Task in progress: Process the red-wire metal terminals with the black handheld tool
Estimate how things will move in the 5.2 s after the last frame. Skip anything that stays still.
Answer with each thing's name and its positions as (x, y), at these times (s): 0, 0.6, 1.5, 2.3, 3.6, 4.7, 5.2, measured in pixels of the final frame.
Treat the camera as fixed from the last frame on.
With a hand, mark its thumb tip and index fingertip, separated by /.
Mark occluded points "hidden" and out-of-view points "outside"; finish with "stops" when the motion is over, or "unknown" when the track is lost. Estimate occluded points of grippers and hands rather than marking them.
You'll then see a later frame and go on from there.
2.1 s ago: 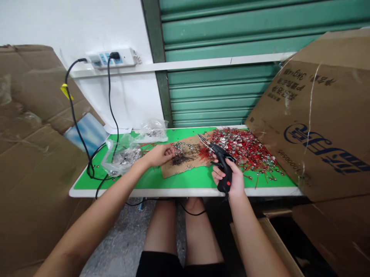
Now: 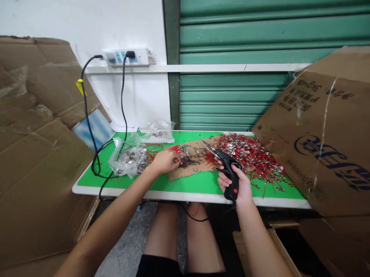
black soldering gun: (228, 165) (222, 170) (215, 170) stops
red wire with metal terminal: (177, 159) (175, 164) stops
left hand: (176, 162)/(177, 163) (173, 167)/(173, 168) stops
right hand: (229, 165)/(223, 160) (217, 167)/(211, 173) (208, 169)/(205, 178) (207, 169)/(205, 180) (207, 170)/(208, 180) (207, 169)/(210, 176) (208, 168)/(205, 177)

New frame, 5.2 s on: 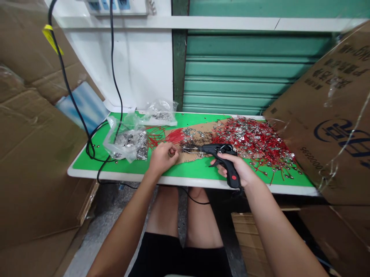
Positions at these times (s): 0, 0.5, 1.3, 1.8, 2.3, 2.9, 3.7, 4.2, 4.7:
black soldering gun: (224, 156) (230, 156) (243, 153) (245, 151) (248, 151) (246, 151) (245, 149) (242, 150) (230, 154)
red wire with metal terminal: (178, 151) (179, 150) (180, 148) (197, 136) (192, 130) (196, 130) hidden hidden hidden
red wire with metal terminal: hidden hidden hidden hidden hidden hidden hidden (176, 135) (182, 149)
left hand: (176, 152)/(175, 153) (175, 152)/(175, 153) (178, 150)/(177, 154) (199, 139)/(198, 141) (192, 133)/(192, 132) (196, 132)/(194, 133) (175, 138)/(175, 137) (175, 133)/(174, 136) (182, 153)/(183, 152)
right hand: (216, 153)/(212, 163) (226, 152)/(218, 155) (244, 152)/(233, 147) (249, 152)/(239, 146) (250, 151)/(241, 146) (248, 150)/(238, 144) (248, 150)/(240, 145) (244, 150)/(234, 146) (226, 153)/(218, 161)

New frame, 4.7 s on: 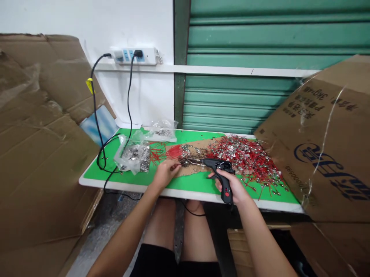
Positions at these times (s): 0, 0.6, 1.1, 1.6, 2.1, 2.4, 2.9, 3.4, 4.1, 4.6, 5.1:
black soldering gun: (220, 170) (218, 172) (218, 171) (219, 172) (219, 171) (219, 172) (219, 171) (219, 172) (220, 171) (221, 171) (229, 171)
right hand: (216, 169)/(211, 176) (213, 171)/(210, 180) (212, 171)/(210, 181) (212, 171)/(211, 182) (213, 171)/(210, 180) (213, 171)/(210, 180) (212, 170)/(211, 180) (212, 170)/(214, 180) (214, 169)/(209, 178) (216, 169)/(211, 177) (229, 171)/(222, 173)

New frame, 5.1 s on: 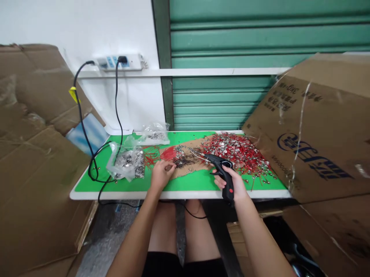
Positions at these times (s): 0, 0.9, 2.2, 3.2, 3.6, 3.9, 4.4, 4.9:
black soldering gun: (221, 167) (230, 166) (227, 165) (225, 166) (220, 167) (221, 166) (221, 167) (219, 174)
red wire with metal terminal: (175, 165) (201, 151) hidden hidden hidden hidden hidden hidden
left hand: (174, 166)/(174, 167) (199, 150)/(200, 151) (178, 174)/(178, 176) (180, 172)/(178, 175) (177, 167)/(177, 169) (177, 169)/(177, 171) stops
right hand: (222, 167)/(215, 170) (231, 165)/(224, 161) (228, 166)/(221, 162) (227, 166)/(220, 162) (219, 166)/(214, 168) (221, 166)/(215, 164) (220, 166)/(214, 168) (214, 173)/(211, 183)

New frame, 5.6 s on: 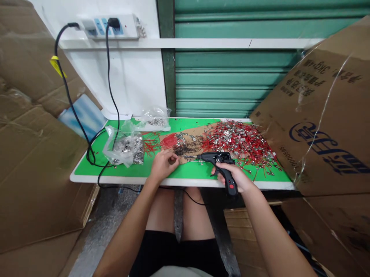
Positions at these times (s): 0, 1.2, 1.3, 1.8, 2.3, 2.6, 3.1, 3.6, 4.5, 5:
black soldering gun: (221, 163) (223, 163) (223, 163) (229, 160) (229, 158) (226, 159) (226, 159) (222, 156) (224, 154) (230, 153)
right hand: (216, 162)/(213, 173) (216, 161)/(212, 171) (217, 161)/(213, 171) (226, 158)/(218, 167) (226, 157)/(218, 163) (225, 156)/(218, 159) (226, 156)/(216, 155) (223, 154)/(214, 152) (224, 154)/(218, 150) (232, 154)/(227, 148)

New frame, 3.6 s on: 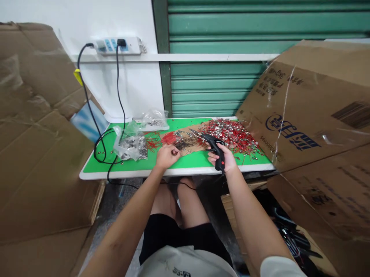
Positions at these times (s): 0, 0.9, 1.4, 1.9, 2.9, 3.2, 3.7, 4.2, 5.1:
black soldering gun: (215, 145) (217, 145) (221, 143) (223, 144) (222, 143) (222, 143) (221, 145) stops
red wire with metal terminal: (179, 152) (180, 151) (180, 149) (186, 136) (183, 131) hidden hidden hidden hidden
left hand: (178, 153)/(178, 155) (179, 152)/(179, 154) (181, 148)/(182, 150) (186, 135)/(187, 139) (182, 132)/(181, 133) (180, 142)/(181, 143) (180, 146)/(179, 147) (180, 147)/(178, 147) (176, 147)/(179, 145)
right hand: (215, 144)/(208, 143) (217, 144)/(211, 141) (223, 143)/(219, 139) (225, 143)/(220, 139) (224, 143)/(220, 139) (223, 143)/(218, 139) (221, 145)/(216, 141) stops

